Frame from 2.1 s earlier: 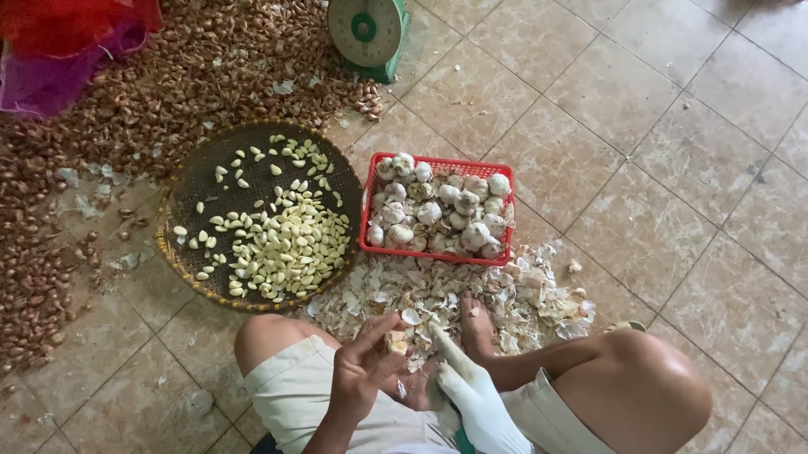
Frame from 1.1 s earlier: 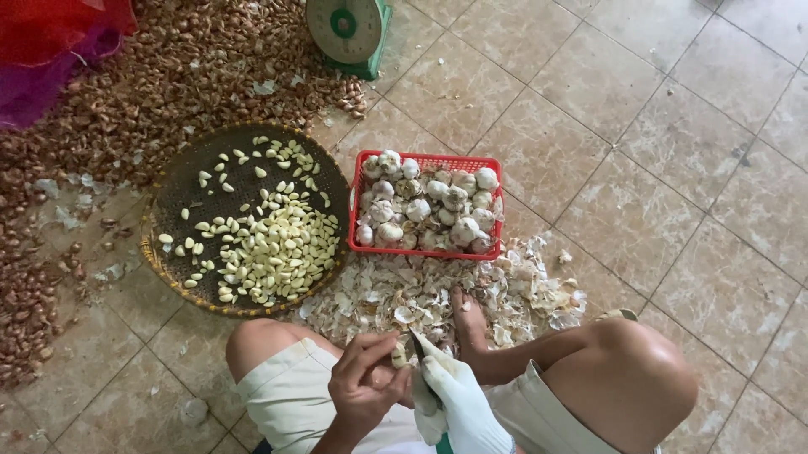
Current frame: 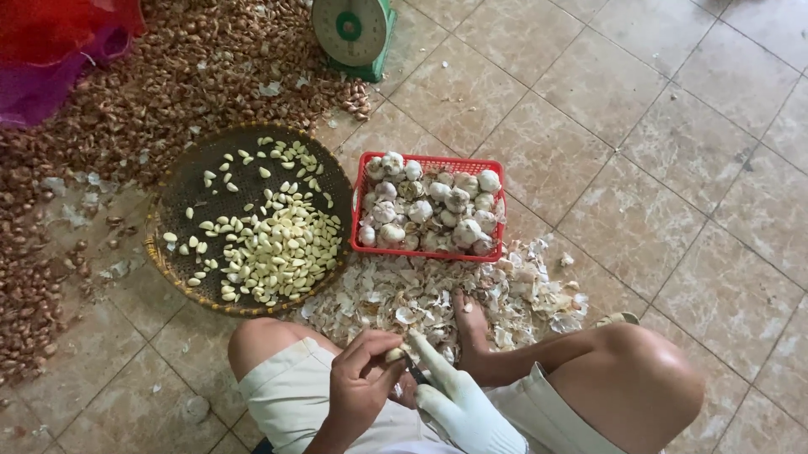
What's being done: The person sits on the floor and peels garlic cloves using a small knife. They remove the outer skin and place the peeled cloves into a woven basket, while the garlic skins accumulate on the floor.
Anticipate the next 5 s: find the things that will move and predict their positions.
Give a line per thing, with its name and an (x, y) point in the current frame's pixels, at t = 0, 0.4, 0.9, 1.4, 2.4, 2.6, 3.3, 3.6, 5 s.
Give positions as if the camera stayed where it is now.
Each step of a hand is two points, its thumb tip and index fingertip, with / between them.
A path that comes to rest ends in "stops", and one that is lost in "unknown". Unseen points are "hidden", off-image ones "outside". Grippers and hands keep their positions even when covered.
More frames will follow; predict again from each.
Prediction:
small knife with green handle: (424, 385) (422, 375) (457, 414) (439, 413) (430, 395) (432, 399) (424, 392) (444, 423) (431, 393)
garlic clove: (395, 354) (397, 358) (392, 341) (416, 367) (404, 357) (404, 356) (396, 351) (358, 308) hidden
left hand: (406, 360)/(403, 342) (408, 363)/(404, 347) (393, 352)/(390, 332) (414, 376)/(392, 380) (396, 353)/(401, 348) (398, 354)/(396, 339) (401, 363)/(394, 343) (347, 311)/(350, 305) (414, 356)/(412, 342)
right hand: (409, 389)/(410, 339) (419, 378)/(410, 341) (441, 356)/(439, 320) (416, 383)/(407, 359) (422, 384)/(405, 340) (424, 371)/(410, 338) (414, 383)/(406, 337) (420, 363)/(415, 329) (423, 391)/(413, 336)

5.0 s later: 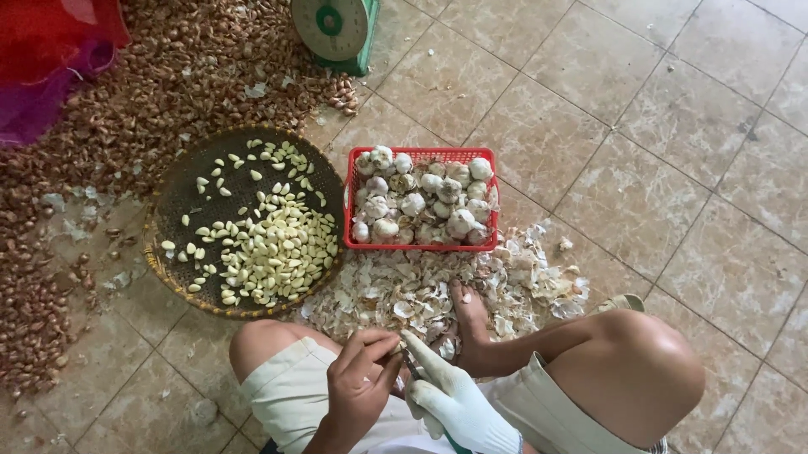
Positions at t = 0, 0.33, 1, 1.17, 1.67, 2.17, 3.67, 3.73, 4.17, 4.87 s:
small knife with green handle: (422, 388) (418, 382) (447, 405) (450, 411) (431, 393) (442, 403) hidden hidden hidden (448, 399)
garlic clove: (400, 347) (398, 346) (381, 333) (386, 331) (394, 341) (364, 314) hidden hidden hidden hidden
left hand: (401, 352)/(399, 338) (399, 355)/(396, 340) (381, 341)/(377, 322) (384, 341)/(380, 330) (394, 346)/(387, 338) (356, 315)/(365, 305) (412, 253)/(419, 240) (414, 259)/(420, 244) (417, 224)/(418, 211) (426, 328)/(424, 309)
right hand: (413, 387)/(403, 331) (412, 388)/(403, 333) (437, 343)/(437, 310) (432, 348)/(437, 309) (415, 367)/(409, 328) (428, 342)/(434, 304) unknown

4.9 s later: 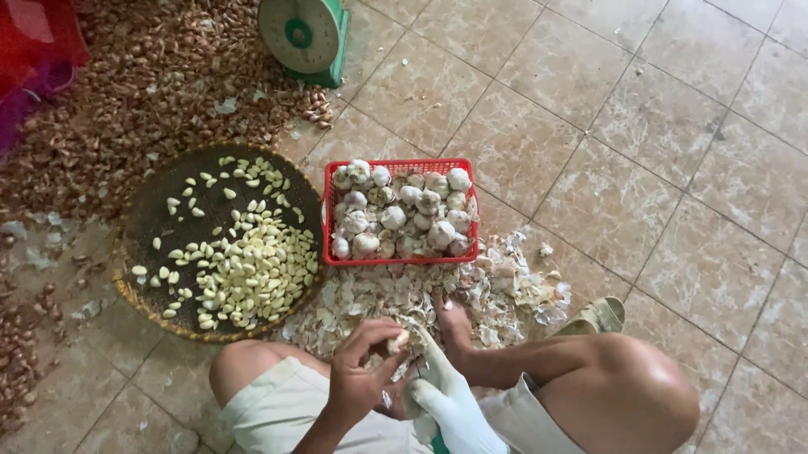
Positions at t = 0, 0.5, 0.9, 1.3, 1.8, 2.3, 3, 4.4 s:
small knife with green handle: (432, 422) (422, 422) (417, 427) (417, 424) (419, 412) (429, 416) (441, 391) (414, 413)
garlic clove: (399, 340) (387, 376) (386, 385) (389, 381) (382, 382) (395, 361) (376, 356) (382, 371)
left hand: (406, 353)/(403, 333) (399, 388)/(388, 370) (391, 396)/(386, 384) (388, 394)/(386, 384) (394, 390)/(385, 381) (406, 386)/(394, 353) (382, 375)/(376, 349) (393, 386)/(387, 354)
right hand: (412, 380)/(409, 336) (406, 406)/(399, 403) (406, 411)/(405, 419) (405, 398)/(413, 425) (410, 385)/(424, 417) (417, 374)/(426, 403) (431, 334)/(429, 333) (409, 418)/(401, 364)

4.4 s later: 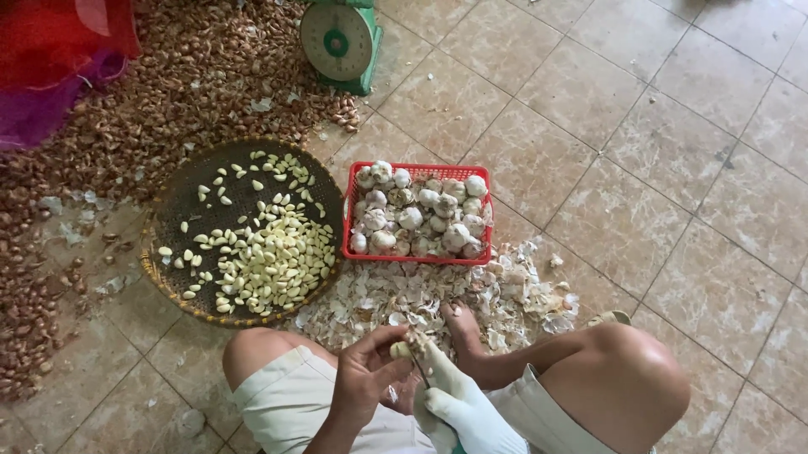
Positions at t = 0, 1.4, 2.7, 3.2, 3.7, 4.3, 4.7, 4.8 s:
small knife with green handle: (429, 388) (423, 392) (437, 379) (441, 383) (434, 384) (439, 379) (452, 377) (453, 376)
garlic clove: (400, 348) (398, 344) (394, 355) (396, 335) (403, 339) (410, 335) (406, 332) (402, 330)
left hand: (410, 363)/(405, 334) (402, 360)/(399, 331) (393, 356)/(403, 321) (395, 341)/(393, 326) (400, 348)/(397, 329) (405, 337)/(404, 325) (401, 338)/(397, 323) (399, 336)/(394, 322)
right hand: (426, 390)/(418, 345) (414, 394)/(407, 339) (429, 369)/(434, 371) (435, 374)/(439, 331) (426, 370)/(425, 381) (432, 363)/(434, 383) (450, 348)/(445, 360) (453, 345)/(456, 364)

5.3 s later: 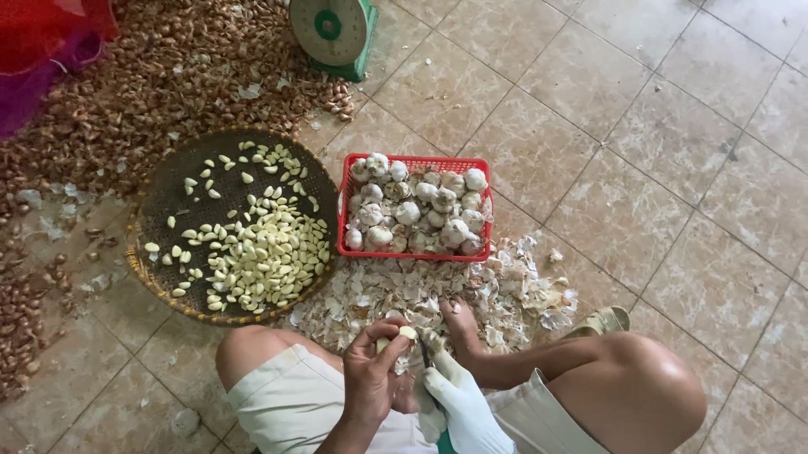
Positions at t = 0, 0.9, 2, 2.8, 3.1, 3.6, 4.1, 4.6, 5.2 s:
small knife with green handle: (431, 385) (436, 379) hidden (459, 369) (437, 388) (427, 404) (435, 394) (440, 395) (458, 415)
garlic clove: (408, 332) (406, 333) (383, 235) hidden hidden hidden hidden hidden hidden
garlic clove: hidden hidden hidden (413, 262) (417, 330) (399, 353) (400, 357) (394, 338) (386, 346)
left hand: (406, 340)/(399, 332) (402, 341)/(394, 334) (378, 243)/(384, 238) (405, 266)/(414, 257) (411, 341)/(416, 328) (409, 372)/(398, 369) (399, 378)/(392, 366) (384, 345)/(389, 325) (394, 359)/(386, 340)
right hand: (425, 371)/(422, 346) (433, 366)/(433, 362) unknown

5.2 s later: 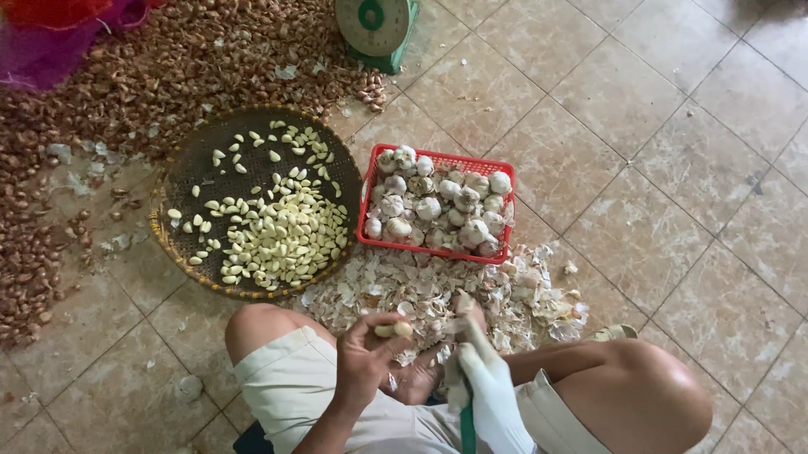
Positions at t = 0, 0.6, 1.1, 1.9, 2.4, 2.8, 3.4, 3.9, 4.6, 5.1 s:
small knife with green handle: (466, 404) (432, 387) (433, 390) (444, 399) (450, 413) (438, 392) (435, 392) (435, 387) (442, 416) (445, 415)
garlic clove: (401, 329) (414, 342) (412, 344) (401, 334) (402, 337) (411, 342) (417, 345) (418, 343) (415, 348) (334, 294)
left hand: (408, 342)/(402, 323) (416, 351)/(415, 334) (414, 353)/(414, 338) (397, 338)/(402, 320) (406, 350)/(400, 329) (415, 357)/(411, 339) (420, 358)/(416, 344) (414, 347)/(412, 336) (408, 343)/(408, 340) (335, 301)/(336, 282)
right hand: (463, 344)/(463, 309) (425, 380)/(424, 332) (423, 384)/(418, 337) (438, 365)/(432, 331) (438, 363)/(440, 323) (431, 377)/(427, 330) (431, 370)/(424, 339) (429, 372)/(426, 329) (433, 361)/(429, 330) (435, 358)/(438, 323)

